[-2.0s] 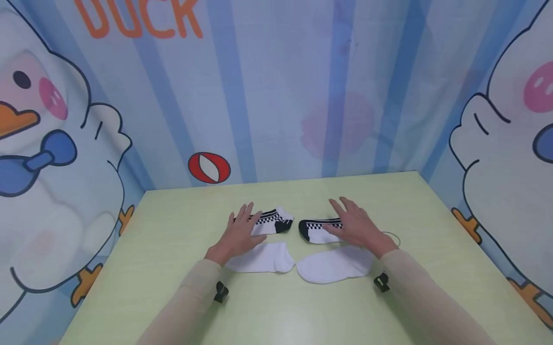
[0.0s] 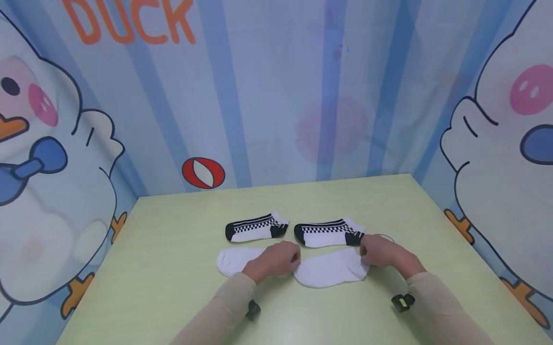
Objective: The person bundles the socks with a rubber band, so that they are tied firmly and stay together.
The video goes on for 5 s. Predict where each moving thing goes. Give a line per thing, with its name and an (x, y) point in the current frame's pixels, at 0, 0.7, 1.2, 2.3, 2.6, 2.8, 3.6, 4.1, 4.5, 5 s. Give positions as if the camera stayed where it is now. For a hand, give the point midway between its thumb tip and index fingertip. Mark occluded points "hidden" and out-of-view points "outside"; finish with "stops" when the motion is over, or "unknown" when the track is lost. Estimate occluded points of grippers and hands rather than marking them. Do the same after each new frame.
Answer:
white ankle sock: (333, 268) (327, 269) (319, 274) (299, 295) (300, 291) (299, 290) stops
white ankle sock: (243, 258) (243, 258) (243, 258) (243, 258) (243, 258) (243, 258) (243, 258) (243, 258) (243, 258) (253, 253)
left hand: (295, 255) (296, 248) (285, 257) (264, 277) (265, 275) (264, 274) (261, 277) (256, 264) (239, 253) (227, 249)
right hand: (356, 252) (356, 256) (348, 261) (333, 277) (333, 275) (332, 275) (328, 275) (316, 259) (296, 249) (283, 248)

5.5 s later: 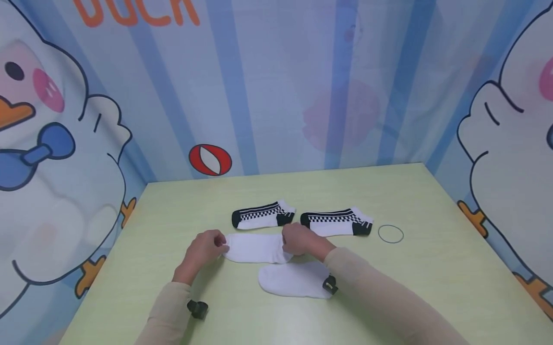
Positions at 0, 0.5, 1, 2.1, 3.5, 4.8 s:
white ankle sock: (257, 248) (256, 247) (257, 247) (258, 248) (263, 233) (287, 243)
left hand: (229, 240) (229, 241) (230, 240) (234, 239) (238, 230) (260, 238)
right hand: (286, 241) (289, 241) (288, 239) (284, 237) (286, 227) (311, 237)

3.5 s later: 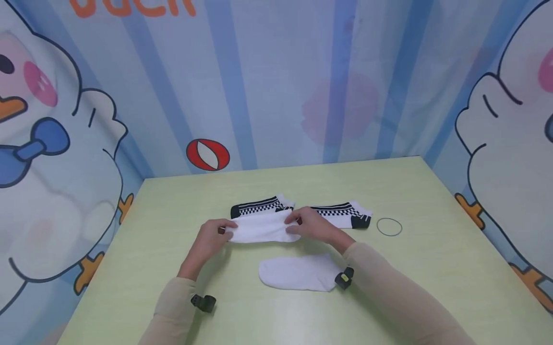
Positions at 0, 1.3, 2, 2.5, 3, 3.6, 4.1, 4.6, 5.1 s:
white ankle sock: (263, 228) (287, 237) (296, 262) (298, 269) (298, 270) (299, 272) (298, 265) stops
left hand: (237, 225) (260, 233) (265, 252) (268, 260) (266, 263) (267, 264) (266, 258) (266, 255) (262, 251)
right hand: (285, 222) (311, 232) (320, 254) (321, 259) (323, 262) (326, 263) (323, 255) (321, 250) (319, 245)

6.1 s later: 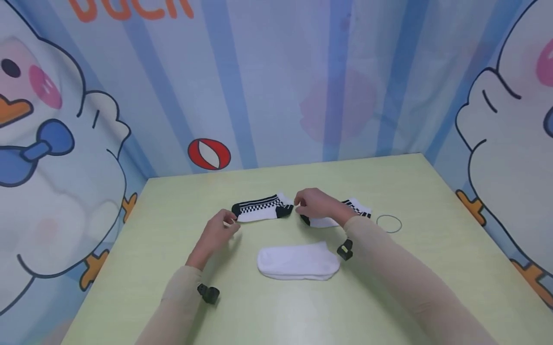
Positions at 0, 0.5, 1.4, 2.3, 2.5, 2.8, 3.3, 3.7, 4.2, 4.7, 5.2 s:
black and white checkered sock: (262, 208) (262, 208) (261, 210) (260, 214) (260, 216) (260, 215) (262, 214) (271, 214) (276, 215) (283, 219) (288, 229)
left hand: (240, 217) (233, 206) (237, 203) (239, 210) (239, 210) (239, 209) (243, 204) (253, 209) (257, 210) (263, 214) (266, 219)
right hand: (294, 205) (283, 196) (275, 200) (278, 202) (279, 203) (278, 203) (280, 203) (291, 204) (297, 204) (304, 208) (307, 217)

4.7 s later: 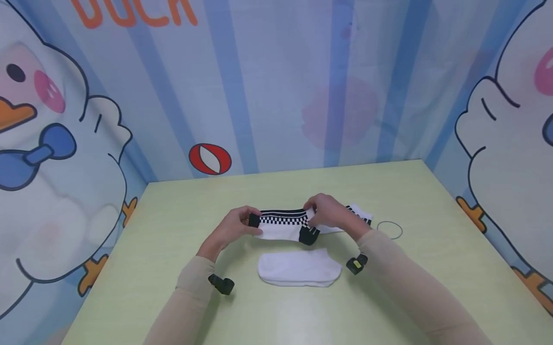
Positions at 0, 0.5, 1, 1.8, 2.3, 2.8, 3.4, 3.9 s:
black and white checkered sock: (283, 224) (289, 234) (294, 252) (297, 265) stops
left hand: (263, 218) (266, 224) (270, 240) (269, 255) stops
right hand: (304, 213) (308, 222) (315, 240) (318, 250) (320, 254) (322, 253) stops

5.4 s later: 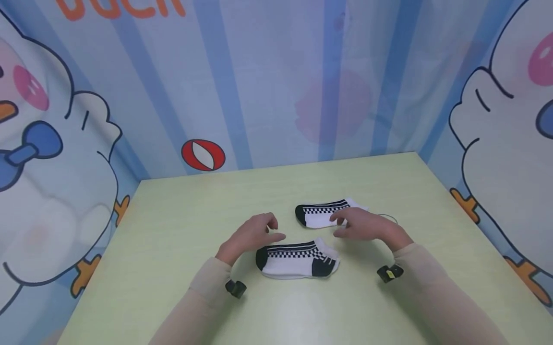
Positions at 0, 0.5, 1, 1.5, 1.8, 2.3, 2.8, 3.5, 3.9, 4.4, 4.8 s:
left hand: (280, 229) (288, 217) (295, 206) (302, 205) (302, 209) (302, 212) (305, 213) (304, 215) (307, 212) (305, 211) (302, 209)
right hand: (327, 223) (335, 206) (346, 199) (348, 202) (347, 206) (347, 207) (347, 208) (348, 208) (347, 207) stops

